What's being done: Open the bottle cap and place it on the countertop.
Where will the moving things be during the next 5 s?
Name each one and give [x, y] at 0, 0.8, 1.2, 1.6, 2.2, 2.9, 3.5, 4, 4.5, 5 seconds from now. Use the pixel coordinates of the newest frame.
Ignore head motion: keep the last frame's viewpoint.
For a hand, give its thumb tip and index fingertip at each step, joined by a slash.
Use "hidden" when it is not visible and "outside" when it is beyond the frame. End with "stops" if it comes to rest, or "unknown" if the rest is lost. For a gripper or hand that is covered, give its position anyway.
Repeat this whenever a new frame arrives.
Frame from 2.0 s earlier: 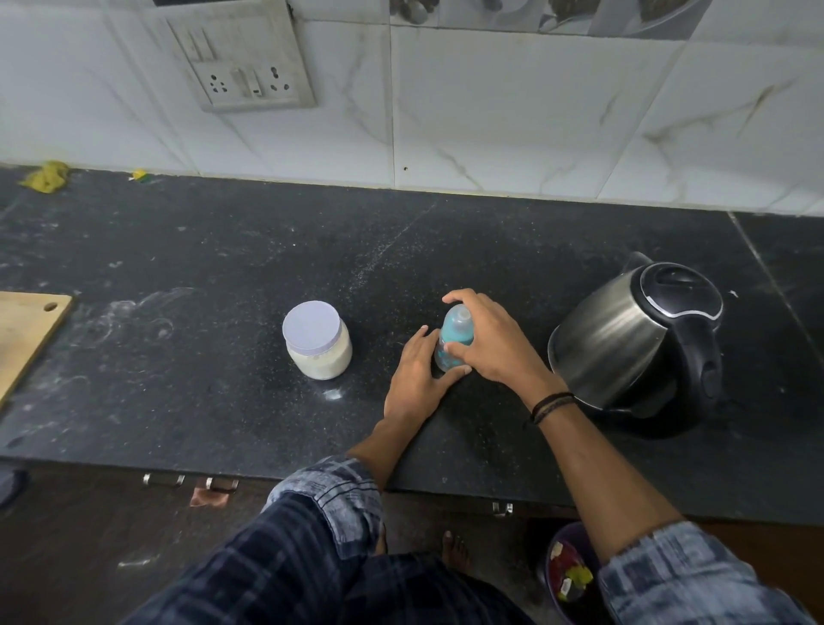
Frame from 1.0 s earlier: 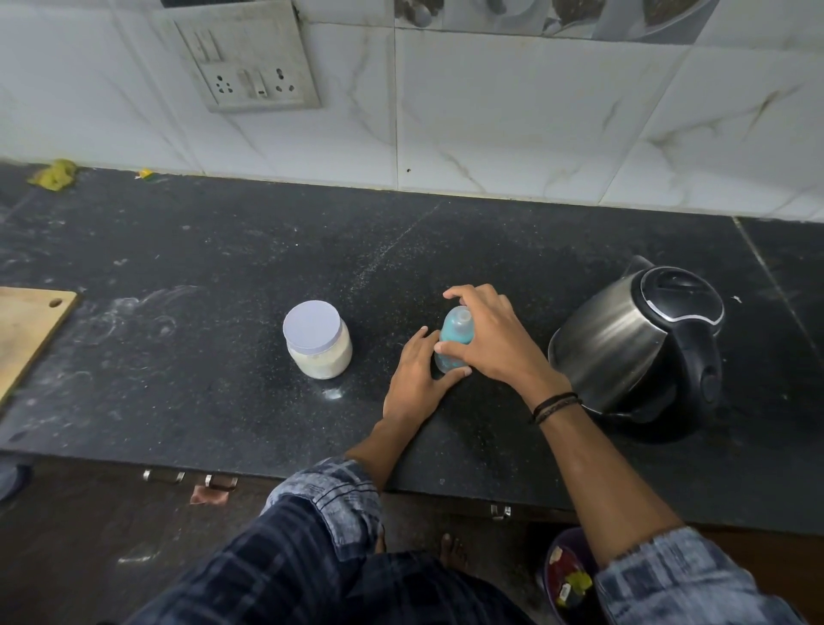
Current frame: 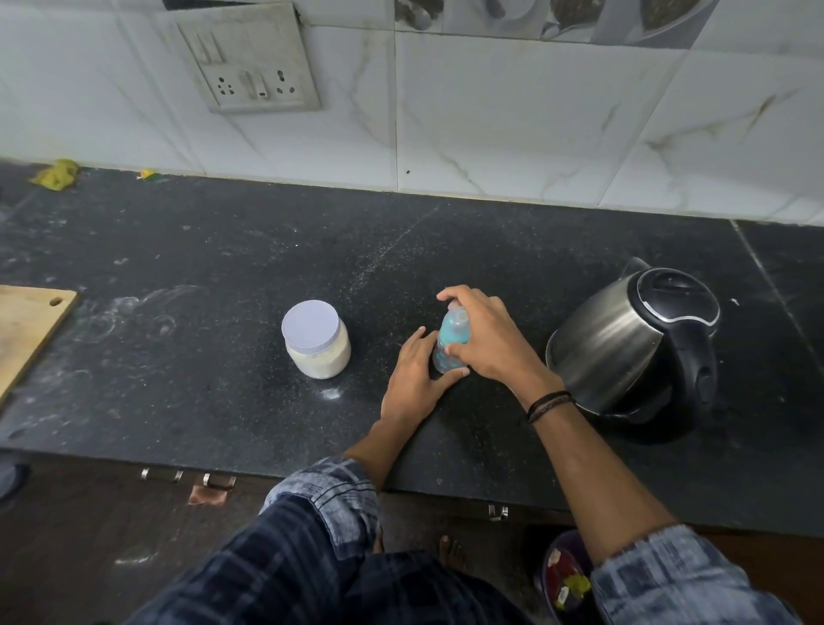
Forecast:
right hand: [449, 349]/[440, 295] [443, 348]/[444, 290] [438, 343]/[444, 288] [444, 347]/[445, 293] [441, 345]/[445, 291] [442, 339]/[446, 295] [440, 345]/[444, 294] [446, 340]/[444, 303] [434, 337]/[444, 292] [451, 344]/[441, 297]

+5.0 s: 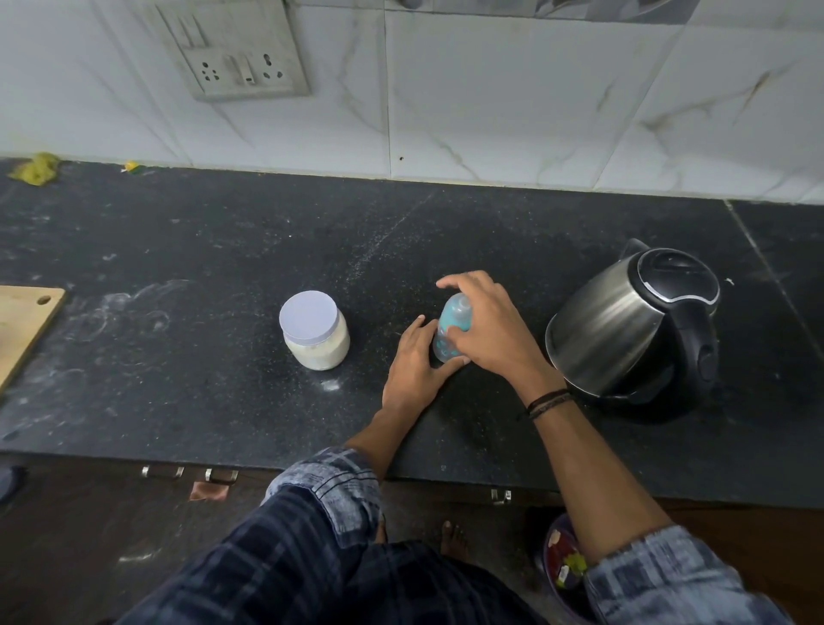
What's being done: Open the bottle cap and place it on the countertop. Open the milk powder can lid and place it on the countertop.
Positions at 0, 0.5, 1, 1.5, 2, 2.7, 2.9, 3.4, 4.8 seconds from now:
teal and clear baby bottle cap: [456, 313] [458, 312] [494, 290] [497, 310] [497, 317] stops
left hand: [464, 355]/[438, 324] [463, 357]/[438, 325] [465, 357]/[436, 322] [465, 361]/[435, 324] [469, 362]/[435, 319] [352, 376]/[320, 361] [345, 365]/[268, 343] [338, 337]/[315, 301] [351, 338]/[310, 294]
right hand: [452, 331]/[440, 284] [449, 326]/[446, 294] [484, 301]/[490, 268] [491, 329]/[492, 296] [494, 321]/[496, 286] [374, 319]/[376, 284] [314, 321]/[320, 284] [269, 333]/[287, 295] [296, 341]/[285, 315]

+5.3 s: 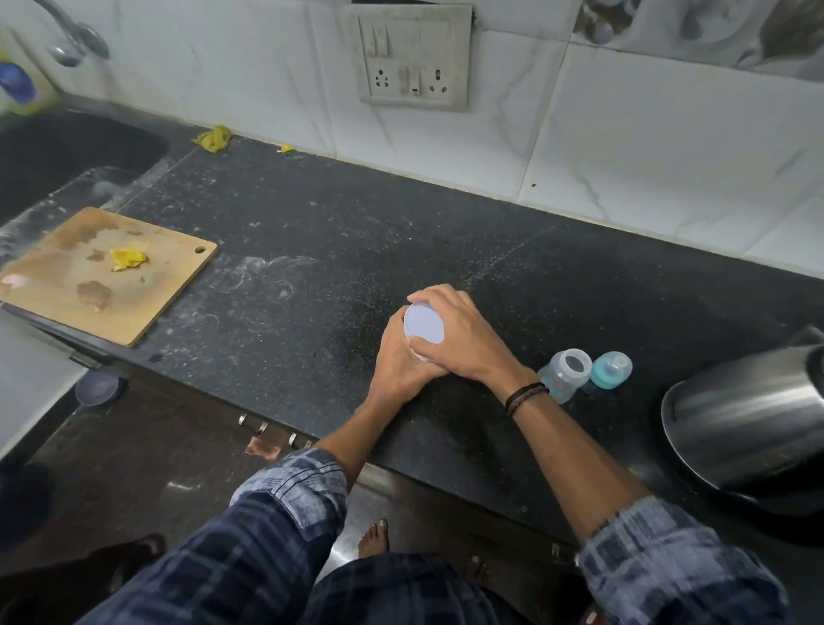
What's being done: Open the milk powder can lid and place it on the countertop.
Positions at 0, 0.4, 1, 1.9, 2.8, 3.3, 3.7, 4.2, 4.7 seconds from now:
round lavender jar lid: [426, 323] [426, 322] [426, 321] [428, 318] [429, 319] [426, 322] [427, 320] [426, 321] [457, 303]
right hand: [414, 340]/[410, 297] [418, 340]/[412, 293] [417, 340]/[415, 290] [409, 334]/[419, 286] [411, 334]/[424, 278] [419, 343]/[422, 279] [415, 339]/[426, 269] [420, 345]/[421, 282] [440, 318]/[459, 268]

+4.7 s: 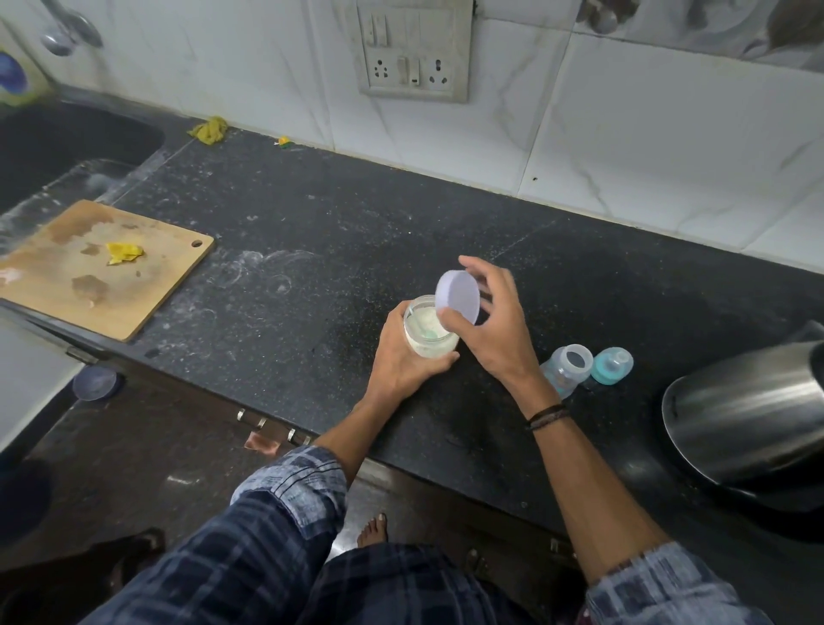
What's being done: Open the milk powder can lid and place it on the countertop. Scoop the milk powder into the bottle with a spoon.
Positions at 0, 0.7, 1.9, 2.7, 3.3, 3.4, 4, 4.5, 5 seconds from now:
round lavender jar lid: [457, 298] [476, 392] [470, 397] stops
small mint-green measuring spoon: hidden hidden hidden [424, 321] [431, 320] [431, 322] [435, 324] [429, 324] [439, 328]
left hand: [459, 353]/[429, 300] [457, 357]/[431, 303] [458, 348]/[435, 326] [456, 352]/[430, 310] [457, 354]/[434, 311] [457, 353]/[434, 311] [462, 347]/[440, 306] [457, 352]/[434, 312] [456, 356]/[433, 308]
right hand: [440, 313]/[460, 263] [461, 416]/[484, 384] [421, 308]/[420, 305] [432, 310]/[429, 310] [443, 310]/[440, 310] [443, 313]/[443, 313] [429, 321]/[428, 324] [441, 313]/[440, 319] [464, 321]/[460, 330]

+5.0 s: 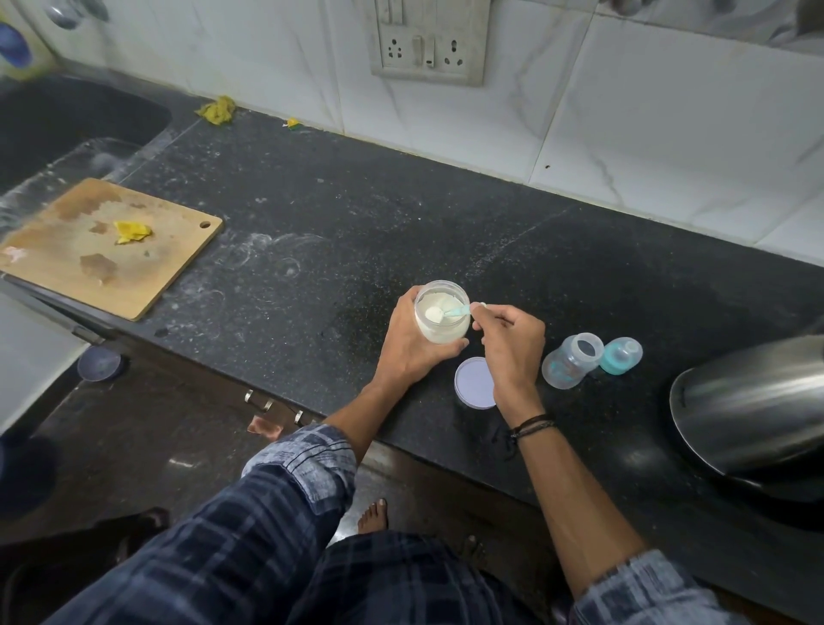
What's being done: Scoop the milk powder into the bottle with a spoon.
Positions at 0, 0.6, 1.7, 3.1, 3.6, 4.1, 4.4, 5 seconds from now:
small mint-green measuring spoon: [451, 313] [457, 310] [589, 322] [608, 354] [601, 358] [602, 358] [612, 354] [591, 331]
left hand: [466, 342]/[444, 294] [468, 343]/[448, 291] [540, 340]/[520, 277] [586, 373]/[569, 335] [585, 372]/[568, 334] [588, 373]/[569, 337] [586, 375]/[568, 336] [509, 315]/[498, 275]
right hand: [476, 308]/[472, 316] [485, 309]/[480, 316] [620, 337]/[612, 347] [624, 367]/[628, 362] [616, 378]/[621, 370] [618, 378]/[621, 376] [633, 372]/[634, 366] [619, 346]/[612, 359]

